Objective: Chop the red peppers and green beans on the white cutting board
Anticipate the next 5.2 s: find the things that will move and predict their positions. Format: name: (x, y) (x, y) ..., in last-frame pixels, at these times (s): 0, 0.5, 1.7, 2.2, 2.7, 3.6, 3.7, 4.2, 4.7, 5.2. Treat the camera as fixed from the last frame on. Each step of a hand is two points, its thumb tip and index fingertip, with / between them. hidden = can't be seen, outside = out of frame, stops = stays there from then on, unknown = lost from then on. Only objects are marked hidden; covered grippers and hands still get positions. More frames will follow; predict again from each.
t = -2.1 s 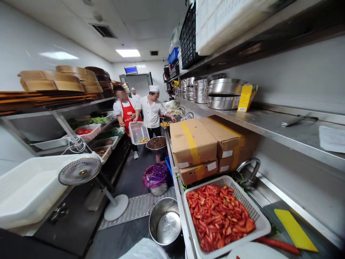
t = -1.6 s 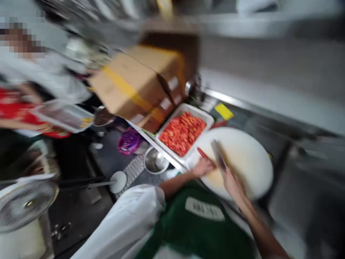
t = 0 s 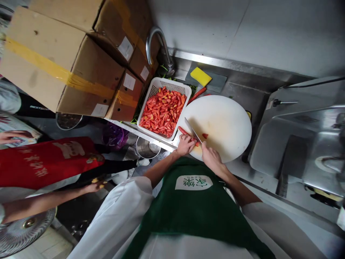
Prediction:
steel cleaver: (194, 132) (201, 133) (202, 132) (196, 133) (192, 133) (199, 137) (195, 140) (189, 141) (198, 135) (190, 135)
long red pepper: (187, 135) (192, 138) (192, 141) (192, 143) (191, 144) stops
right hand: (206, 153)/(203, 146) (214, 151)/(213, 147) (212, 150)/(212, 147) (210, 150)/(207, 143) (204, 148)/(203, 143) (212, 153)/(212, 148) (209, 157)/(208, 151) (205, 157)/(201, 149) (209, 151)/(210, 147) (202, 151)/(202, 147)

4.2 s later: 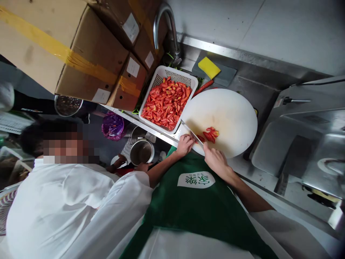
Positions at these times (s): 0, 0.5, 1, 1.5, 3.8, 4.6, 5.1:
steel cleaver: (193, 135) (202, 130) (194, 129) (190, 131) (234, 138) (229, 137) (229, 138)
long red pepper: (204, 87) (204, 87) (204, 87) (204, 87) (204, 87) (209, 87) (216, 80)
pile of red pepper slices: (210, 135) (210, 135) (210, 135) (210, 135) (215, 129) hidden hidden
left hand: (194, 143)/(196, 141) (197, 143)/(198, 140) (196, 144)/(197, 141) (194, 145)/(195, 142) (216, 132)/(216, 126) (213, 87)/(211, 81) (215, 91)/(212, 83)
right hand: (208, 151)/(205, 143) (213, 146)/(214, 142) (206, 145)/(205, 142) (202, 146)/(202, 142) (231, 153)/(231, 156) (231, 151)/(229, 151) (231, 151)/(229, 150)

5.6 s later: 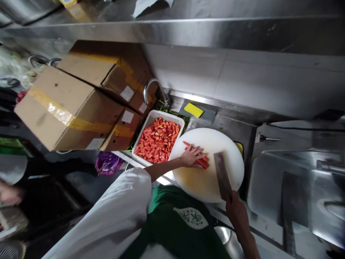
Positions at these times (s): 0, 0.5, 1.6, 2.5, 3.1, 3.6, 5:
steel cleaver: (223, 176) (220, 184) (204, 185) (194, 178) (192, 175) (195, 178) (192, 174)
long red pepper: (199, 161) (190, 170) (187, 171) (184, 172) (181, 174) (186, 173) (187, 177)
long red pepper: (196, 152) (192, 159) stops
left hand: (202, 169)/(208, 156) (193, 174)/(194, 171) (193, 180)/(195, 177) (190, 182)/(192, 178) (185, 181)/(186, 176) (192, 184)/(195, 179) (188, 183)/(192, 179)
right hand: (228, 196)/(227, 198) (230, 211)/(231, 211) (219, 219)/(218, 215) (206, 204)/(205, 198) (203, 195)/(205, 193) (212, 208)/(208, 198) (207, 197)/(208, 191)

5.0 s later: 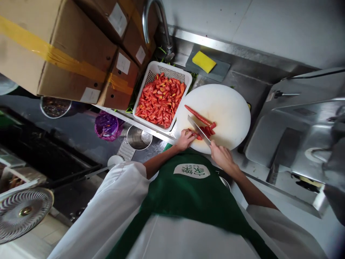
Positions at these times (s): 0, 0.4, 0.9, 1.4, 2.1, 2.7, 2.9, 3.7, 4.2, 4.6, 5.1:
steel cleaver: (199, 131) (194, 125) (191, 125) (191, 128) (187, 126) (191, 128) (188, 126) (190, 138) (213, 129) (208, 128) (202, 122)
long red pepper: (199, 117) (199, 117) (199, 117) (199, 117) (199, 117) (199, 117) (199, 117) (205, 119) (198, 119) (196, 126) (194, 126)
pile of red pepper slices: (208, 131) (208, 131) (208, 131) (208, 131) (208, 131) (208, 131) (208, 131) (208, 131) (222, 127) (216, 127) (216, 127)
left hand: (195, 140)/(198, 136) (195, 139)/(196, 136) (192, 141)/(194, 139) (190, 140)/(192, 138) (189, 134)/(190, 133) (192, 139)/(194, 136) (192, 138)/(194, 135) (201, 120)/(204, 119) (194, 118)/(199, 118) (203, 136)/(203, 134) (202, 137)/(204, 135)
right hand: (214, 149)/(214, 145) (208, 146)/(205, 139) (206, 146)/(204, 138) (202, 143)/(203, 139) (201, 144)/(198, 138) (208, 147)/(205, 141) (203, 144)/(200, 138) (202, 148)/(202, 147) (220, 146)/(220, 147) (218, 150)/(217, 144) (212, 144)/(210, 139)

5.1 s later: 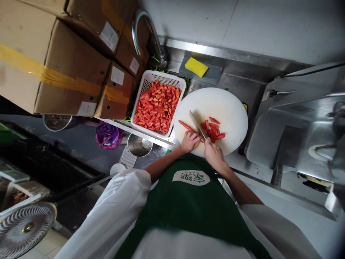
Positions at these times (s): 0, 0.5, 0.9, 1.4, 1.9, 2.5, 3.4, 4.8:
steel cleaver: (198, 126) (196, 128) (192, 125) (190, 130) (191, 129) (184, 134) (188, 129) (191, 133)
long red pepper: (191, 130) (188, 134) (186, 134) (184, 135) (185, 137) (182, 138) (187, 140) (190, 142)
left hand: (199, 141)/(201, 138) (195, 142)/(197, 140) (193, 141)/(195, 139) (191, 142)/(194, 140) (187, 140)/(188, 139) (187, 143)/(188, 141) (189, 142)/(190, 140) (190, 145)/(192, 142)
right hand: (209, 148)/(208, 143) (206, 151)/(208, 152) (201, 146)/(203, 145) (200, 148)/(201, 147) (202, 148)/(204, 148) (196, 151)/(197, 149) (199, 147)/(200, 146) (205, 152)/(206, 152)

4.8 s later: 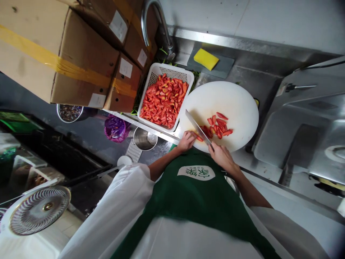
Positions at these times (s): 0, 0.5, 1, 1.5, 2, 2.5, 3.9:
steel cleaver: (198, 127) (194, 125) (198, 128) (194, 126) (251, 142) (230, 128) (215, 112)
pile of red pepper slices: (218, 126) (218, 126) (218, 126) (218, 126) (221, 126) (224, 124) (160, 89)
left hand: (196, 140)/(198, 137) (193, 137)/(195, 135) (195, 139)/(197, 136) (195, 138)/(198, 136) (221, 142)/(226, 122) (225, 140)/(229, 123) (173, 92)/(170, 83)
right hand: (211, 147)/(212, 148) (205, 144)/(206, 144) (210, 147)/(211, 148) (207, 143)/(208, 145) (248, 161)/(244, 164) (224, 148)/(226, 151) (203, 135)/(210, 137)

